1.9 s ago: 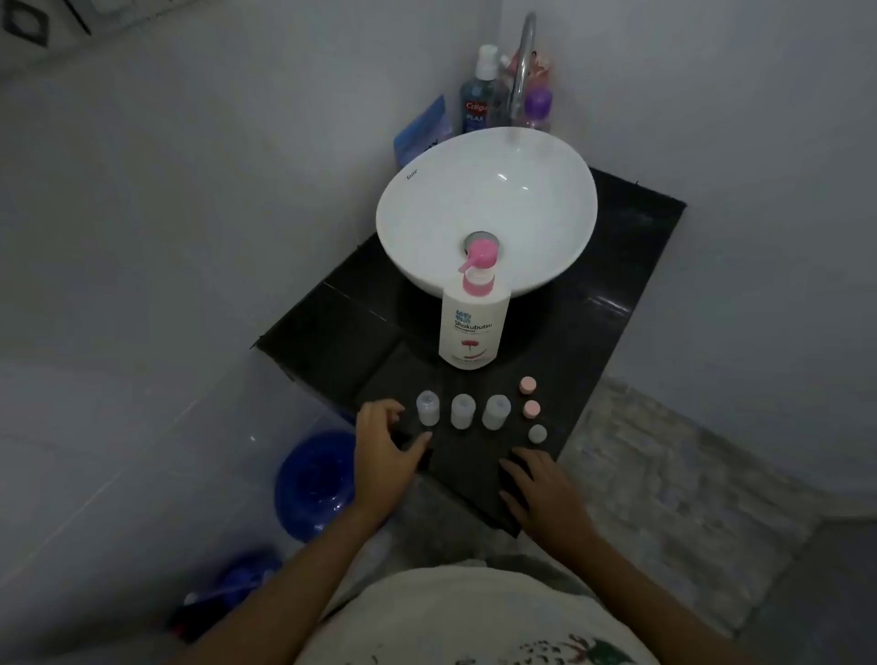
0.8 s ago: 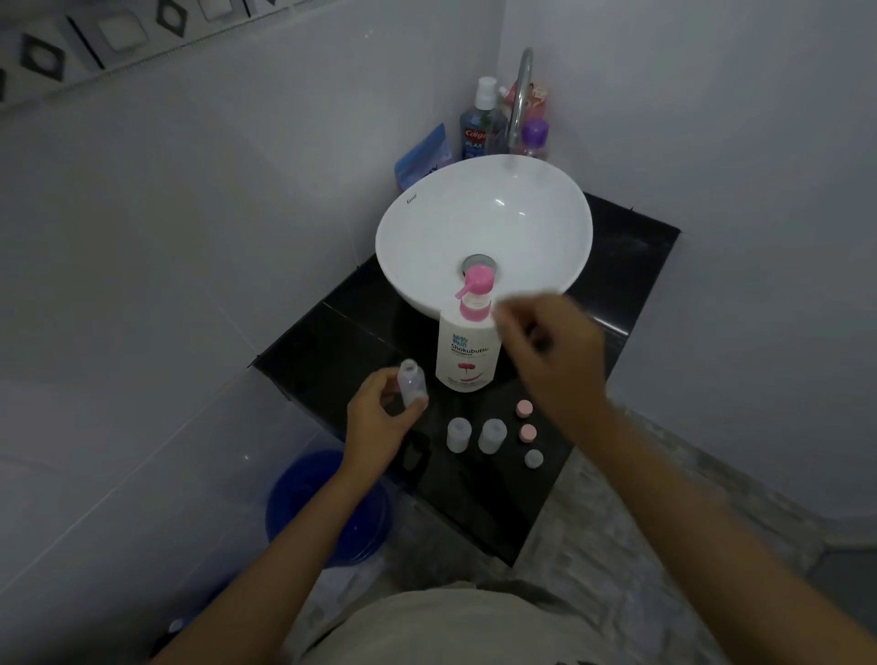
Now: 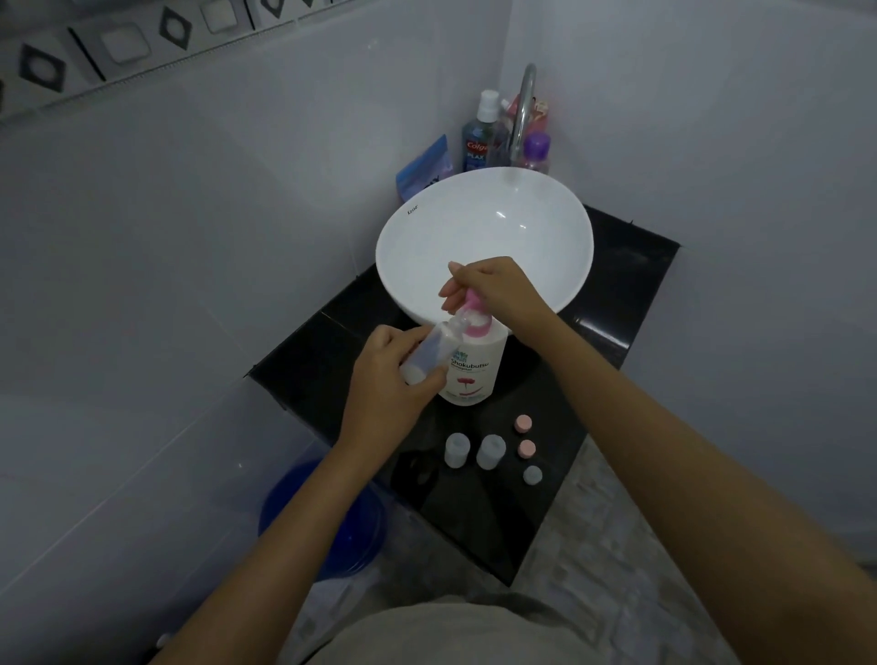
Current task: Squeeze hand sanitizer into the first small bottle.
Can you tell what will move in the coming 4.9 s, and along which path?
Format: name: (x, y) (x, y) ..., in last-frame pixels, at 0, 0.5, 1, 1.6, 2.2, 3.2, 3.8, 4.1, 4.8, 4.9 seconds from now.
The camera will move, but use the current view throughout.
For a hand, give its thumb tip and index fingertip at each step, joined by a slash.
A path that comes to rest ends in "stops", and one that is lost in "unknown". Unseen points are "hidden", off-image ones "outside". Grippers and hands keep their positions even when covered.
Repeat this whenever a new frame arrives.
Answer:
small clear plastic bottle: (432, 352) (430, 341) (426, 345) (427, 345) (432, 342) (424, 341) (424, 336) (422, 338) (421, 330) (420, 328)
left hand: (446, 361)/(432, 321) (444, 348)/(432, 308) (442, 354)/(434, 316) (441, 356)/(438, 319) (441, 352)/(442, 319) (435, 353)/(440, 320) (434, 347)/(440, 311) (432, 348)/(438, 316) (429, 337)/(437, 309) (428, 335)/(437, 307)

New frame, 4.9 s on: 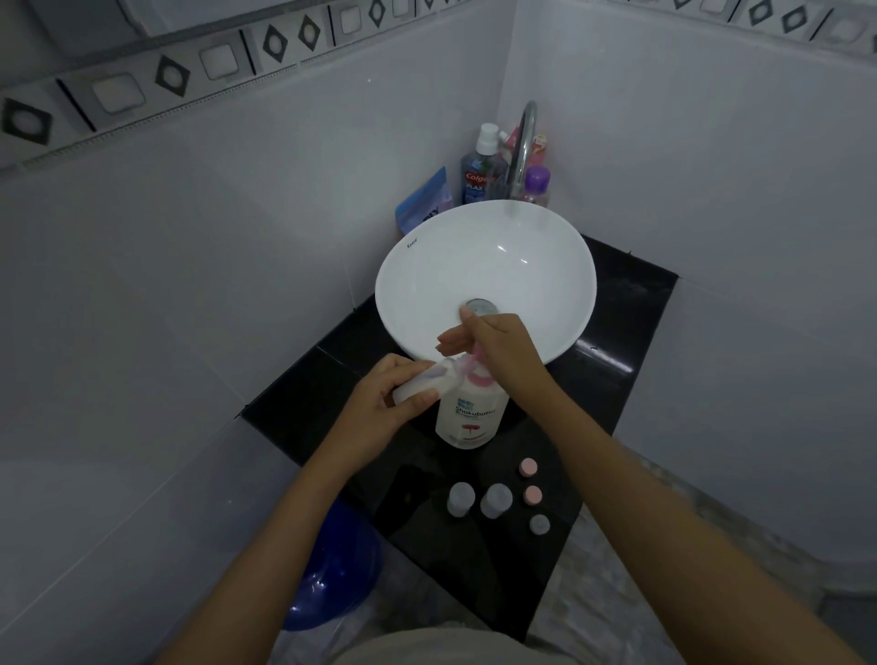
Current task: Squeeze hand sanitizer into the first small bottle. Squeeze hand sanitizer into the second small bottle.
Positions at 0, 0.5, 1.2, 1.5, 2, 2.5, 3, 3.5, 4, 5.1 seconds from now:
small clear plastic bottle: (426, 383) (426, 384) (427, 382) (429, 383) (436, 396) (432, 396) (420, 446) (422, 496) stops
small clear plastic bottle: (460, 499) (460, 499) (460, 499) (460, 499) (460, 499) (460, 499) (460, 499) (460, 499) (460, 499) (450, 435)
left hand: (434, 389)/(443, 359) (435, 389)/(444, 361) (434, 387)/(445, 362) (436, 390)/(445, 365) (448, 405)/(449, 371) (440, 404)/(440, 371) (430, 463)/(424, 434) (430, 510)/(425, 485) (428, 514)/(428, 487) (457, 444)/(446, 417)

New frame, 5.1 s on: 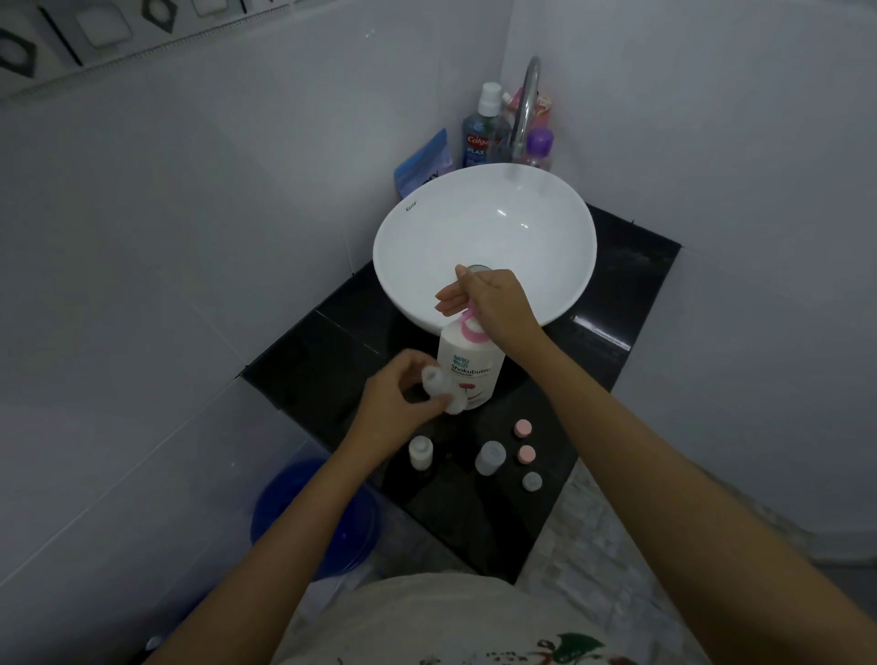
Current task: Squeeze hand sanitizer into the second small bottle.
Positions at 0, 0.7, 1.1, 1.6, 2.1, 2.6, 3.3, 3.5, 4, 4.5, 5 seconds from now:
small clear plastic bottle: (444, 389) (429, 343) (430, 343) (428, 336) (428, 332) (426, 334) (425, 334) (426, 341) (423, 338) (425, 332) (424, 330)
left hand: (451, 398)/(440, 372) (448, 346)/(439, 315) (448, 348)/(445, 320) (447, 340)/(448, 312) (444, 336)/(446, 309) (445, 340)/(447, 311) (444, 337)/(447, 311) (443, 346)/(445, 319) (443, 342)/(446, 316) (444, 337)/(447, 309) (443, 334)/(446, 307)

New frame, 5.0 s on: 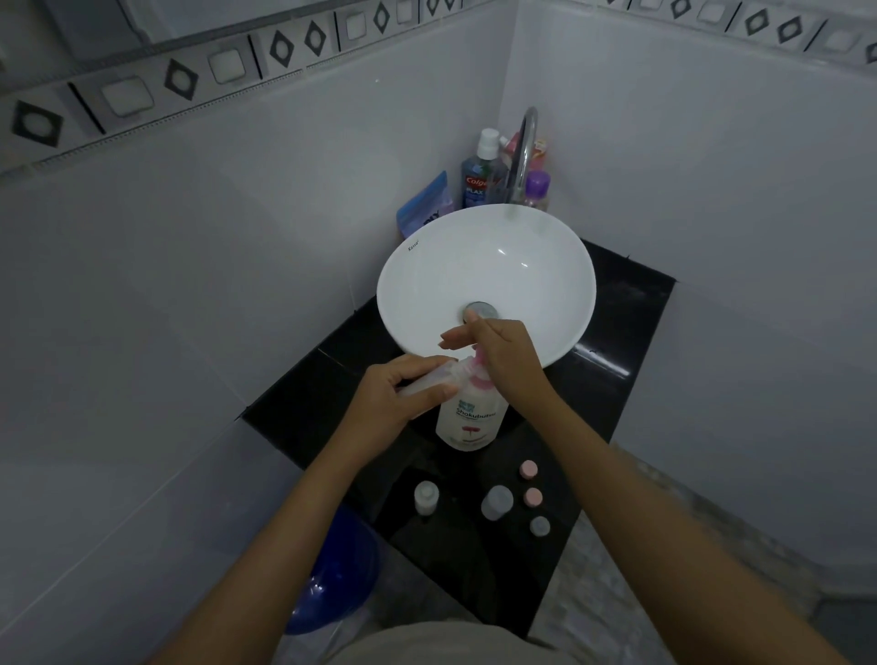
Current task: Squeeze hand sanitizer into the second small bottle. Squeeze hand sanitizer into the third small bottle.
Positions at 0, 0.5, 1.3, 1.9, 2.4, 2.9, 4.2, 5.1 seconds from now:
small clear plastic bottle: (433, 380) (436, 385) (437, 383) (441, 459) (462, 501) stops
small clear plastic bottle: (496, 502) (496, 502) (496, 502) (496, 502) (496, 502) (496, 502) (434, 393) (435, 382)
left hand: (452, 384)/(454, 356) (454, 392)/(455, 364) (448, 391)/(451, 361) (454, 469)/(447, 429) (474, 506)/(470, 478) (490, 518)/(483, 463) (453, 395)/(449, 363) (455, 386)/(454, 357)

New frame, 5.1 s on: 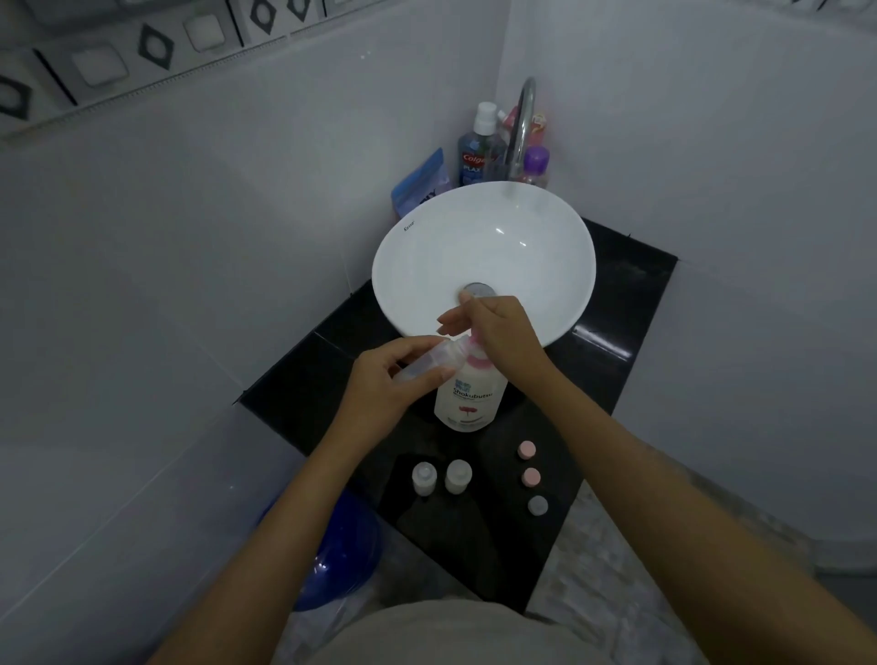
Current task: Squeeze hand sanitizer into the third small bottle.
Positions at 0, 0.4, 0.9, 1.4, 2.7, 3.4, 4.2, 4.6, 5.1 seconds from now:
small clear plastic bottle: (430, 362) (430, 363) (429, 363) (428, 364) (428, 351) (427, 355) (428, 354) (424, 357) (413, 369)
left hand: (450, 366)/(449, 336) (450, 367)/(449, 338) (447, 368)/(448, 339) (448, 369)/(449, 340) (446, 355)/(448, 326) (445, 360)/(449, 328) (441, 359)/(448, 333) (436, 361)/(440, 331) (420, 368)/(423, 334)

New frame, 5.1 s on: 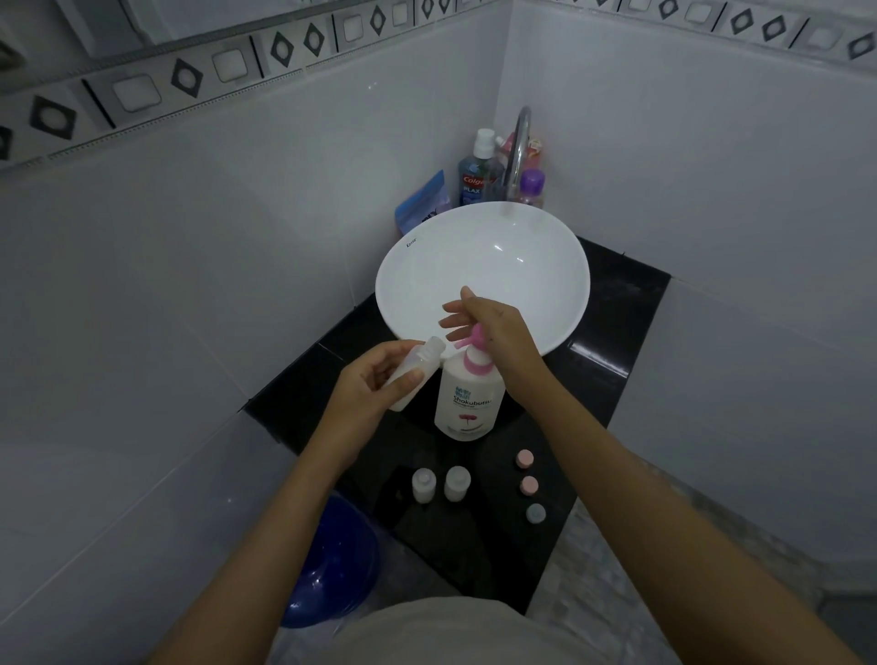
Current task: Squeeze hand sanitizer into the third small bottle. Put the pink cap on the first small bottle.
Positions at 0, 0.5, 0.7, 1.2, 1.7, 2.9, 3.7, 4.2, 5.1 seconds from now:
small clear plastic bottle: (414, 373) (423, 403) (431, 423) (436, 461) (434, 466) (456, 477) (460, 488) stops
small pink cap: (525, 458) (525, 458) (525, 458) (525, 458) (524, 461) (506, 474) (511, 486) (514, 494) (515, 494)
left hand: (421, 372)/(423, 339) (430, 401)/(433, 374) (438, 422)/(440, 394) (444, 461)/(445, 434) (443, 466)/(444, 438) (471, 480)/(473, 456) (477, 489)/(478, 464) (481, 493)/(483, 469) (483, 494)/(485, 470)
right hand: (462, 292)/(445, 311) (484, 303)/(480, 296) (527, 348)/(521, 340) (513, 439)/(529, 438) (519, 450)/(528, 457) (505, 443)/(496, 463) (507, 468)/(512, 476) (515, 463)/(507, 476) (511, 480)/(506, 483)

